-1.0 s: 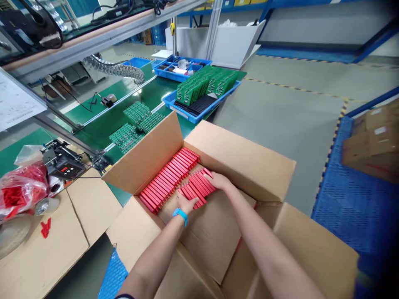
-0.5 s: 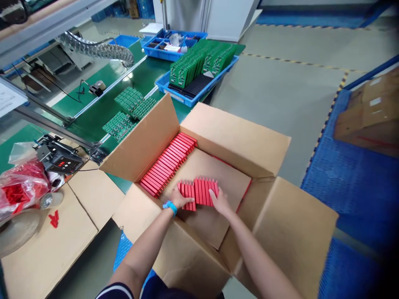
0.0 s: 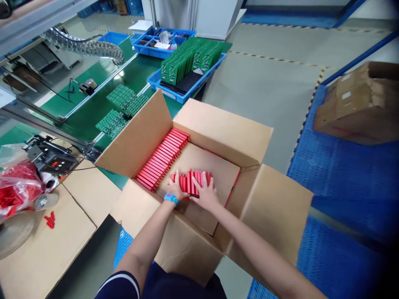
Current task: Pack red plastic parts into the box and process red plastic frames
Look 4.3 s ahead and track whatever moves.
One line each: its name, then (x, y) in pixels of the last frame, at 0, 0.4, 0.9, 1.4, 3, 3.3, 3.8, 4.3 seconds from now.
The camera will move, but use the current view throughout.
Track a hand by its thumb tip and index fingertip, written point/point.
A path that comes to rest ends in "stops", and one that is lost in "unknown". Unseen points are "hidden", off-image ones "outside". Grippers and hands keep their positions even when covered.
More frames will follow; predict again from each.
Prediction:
first bunch of red plastic parts: (193, 183) (200, 181) (199, 181) (198, 182) (198, 186) (195, 185) (195, 187) (94, 220)
left hand: (192, 197)/(176, 172) (188, 193)/(176, 171) (184, 199)/(169, 177) (184, 199)/(168, 178) (189, 186)/(176, 167) (187, 186)/(174, 167) (186, 187)/(171, 167) (101, 218)/(75, 202)
right hand: (191, 196)/(193, 178) (193, 190)/(188, 177) (228, 197)/(218, 168) (221, 196)/(216, 171) (207, 179)/(205, 179) (209, 179)/(203, 182) (217, 178)/(202, 177) (116, 190)/(109, 198)

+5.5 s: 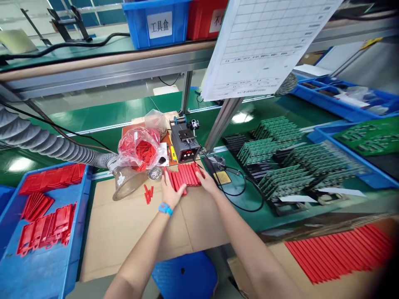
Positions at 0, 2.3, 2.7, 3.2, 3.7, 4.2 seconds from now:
first bunch of red plastic parts: (183, 176) (197, 177) stops
second bunch of red plastic parts: (324, 257) (328, 259) (328, 262) (327, 266) (321, 269) (342, 287)
left hand: (184, 185)/(167, 171) (325, 271)/(307, 254) (318, 261)/(301, 245) (319, 261)/(302, 246) (310, 249)/(293, 238) (311, 257)/(294, 246)
right hand: (197, 171)/(197, 167) (320, 239)/(326, 231) (326, 243)/(333, 237) (321, 245)/(324, 240) (312, 242)/(311, 240) (357, 278)/(355, 260)

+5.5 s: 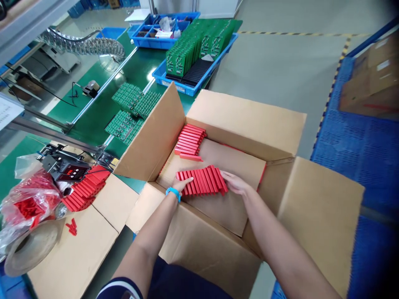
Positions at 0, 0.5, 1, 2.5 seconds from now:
second bunch of red plastic parts: (203, 181) (205, 197) (216, 205) (211, 202)
left hand: (188, 174)/(187, 173) (193, 178)/(193, 177) (209, 187)/(211, 192) (200, 183)/(201, 184)
right hand: (219, 171)/(214, 171) (215, 179)/(201, 181) (223, 186)/(209, 190) (210, 197)/(203, 181)

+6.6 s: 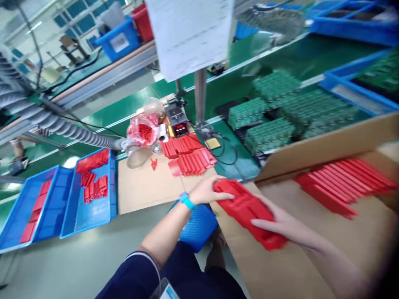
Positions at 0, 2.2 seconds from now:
small stack of red plastic parts: (251, 213) (180, 173)
third bunch of red plastic parts: (346, 183) (397, 190)
left hand: (235, 198)/(228, 180) (357, 203)/(324, 186)
right hand: (254, 220)/(247, 194) (353, 165)/(364, 165)

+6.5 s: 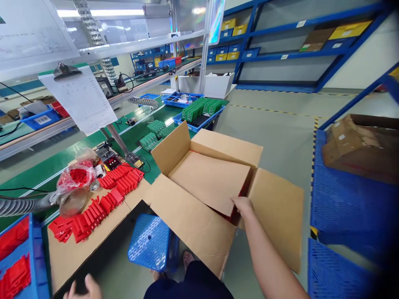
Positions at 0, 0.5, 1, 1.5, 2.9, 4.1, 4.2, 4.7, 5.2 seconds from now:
flat cardboard sheet: (211, 179) (219, 196) outside outside outside outside outside outside outside
left hand: (98, 259)/(87, 259) (160, 222)/(169, 208) outside unknown
right hand: (230, 187)/(230, 187) (241, 239)/(241, 221) (67, 268)/(82, 237) outside outside outside outside outside outside

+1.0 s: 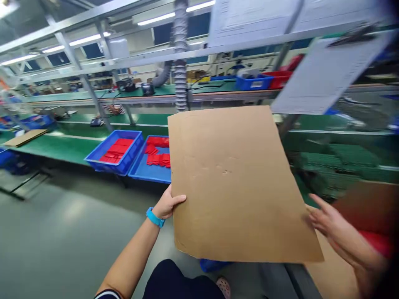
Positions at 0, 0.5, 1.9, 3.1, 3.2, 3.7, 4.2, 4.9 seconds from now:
flat cardboard sheet: (234, 184) (150, 168) (120, 149) (123, 147) (123, 148) (122, 148) (123, 152) (123, 155)
left hand: (186, 197)/(184, 182) (118, 186)/(112, 177) (109, 148)/(108, 148) (110, 150)/(112, 148) (107, 148)/(108, 144) (107, 148)/(107, 143) (119, 151)/(119, 147) (125, 141)/(125, 138)
right hand: (276, 201)/(275, 191) (169, 180)/(173, 173) (122, 156)/(125, 150) (107, 160)/(103, 159) (104, 161)/(99, 160) (106, 162)/(104, 159) (118, 167)/(122, 160) (129, 143)/(135, 140)

